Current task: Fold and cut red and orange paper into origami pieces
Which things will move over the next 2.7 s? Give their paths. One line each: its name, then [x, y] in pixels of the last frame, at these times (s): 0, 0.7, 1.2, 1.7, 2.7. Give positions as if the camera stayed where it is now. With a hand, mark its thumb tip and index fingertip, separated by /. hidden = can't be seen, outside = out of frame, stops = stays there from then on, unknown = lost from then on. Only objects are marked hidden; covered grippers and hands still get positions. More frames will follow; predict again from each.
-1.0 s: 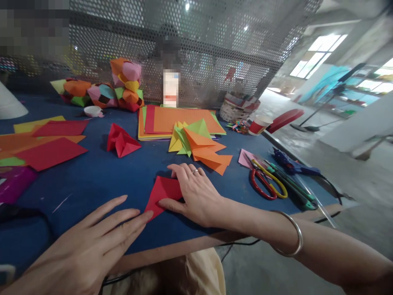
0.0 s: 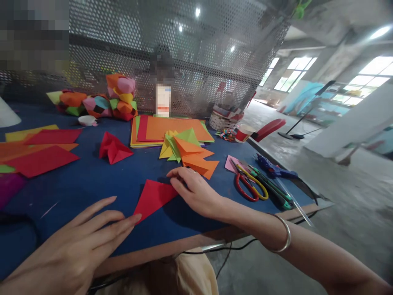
red origami paper sheet: [153, 197] [154, 194] [151, 200] [143, 198] [145, 215]
right hand: [173, 180]/[168, 179] [155, 198]/[152, 180] [159, 196]/[153, 179] [161, 193]/[155, 194] [174, 205]/[167, 214]

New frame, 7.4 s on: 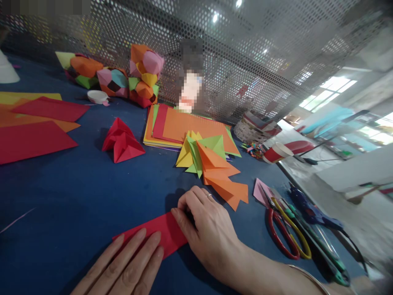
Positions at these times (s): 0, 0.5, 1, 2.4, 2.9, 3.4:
red origami paper sheet: [157, 234] [155, 230] [156, 234] [152, 244] [154, 241] [152, 238]
scissors with red and yellow handles: [282, 222] [282, 222] [282, 222] [282, 222] [280, 216] [279, 251]
right hand: [178, 206]/[179, 215] [168, 231]/[169, 207] [189, 228]/[174, 210] [173, 275]/[157, 247] [279, 218]/[276, 204] [255, 243]/[247, 223]

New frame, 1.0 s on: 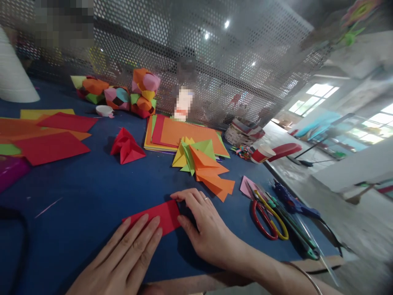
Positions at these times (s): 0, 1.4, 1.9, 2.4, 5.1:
scissors with red and yellow handles: [263, 210] [263, 210] [263, 206] [247, 221] [194, 212]
left hand: [159, 282]/[161, 234] [112, 232]/[145, 228] [123, 225]/[149, 229] [130, 223]/[156, 206] unknown
right hand: [183, 214]/[170, 200] [171, 249]/[158, 228] [261, 207]/[259, 197] [228, 213]/[226, 204] [178, 201]/[184, 193]

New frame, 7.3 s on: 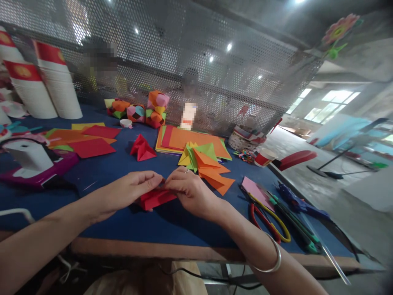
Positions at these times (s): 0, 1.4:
red origami paper sheet: [157, 197] [170, 224]
left hand: [171, 179]/[164, 189] [147, 254]/[173, 217]
right hand: [172, 184]/[161, 197] [192, 217]/[175, 225]

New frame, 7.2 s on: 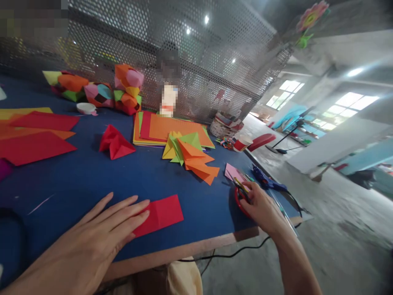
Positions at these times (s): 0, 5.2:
left hand: [118, 234]/[149, 217] [126, 227]/[151, 195]
right hand: [241, 198]/[240, 185] [247, 191]/[246, 182]

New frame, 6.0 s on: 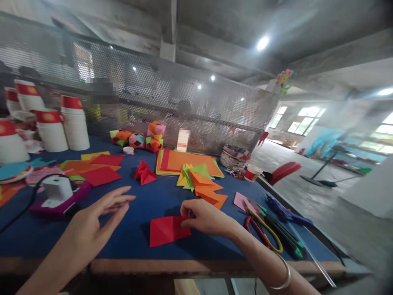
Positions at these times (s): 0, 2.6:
red origami paper sheet: [170, 229] [166, 216]

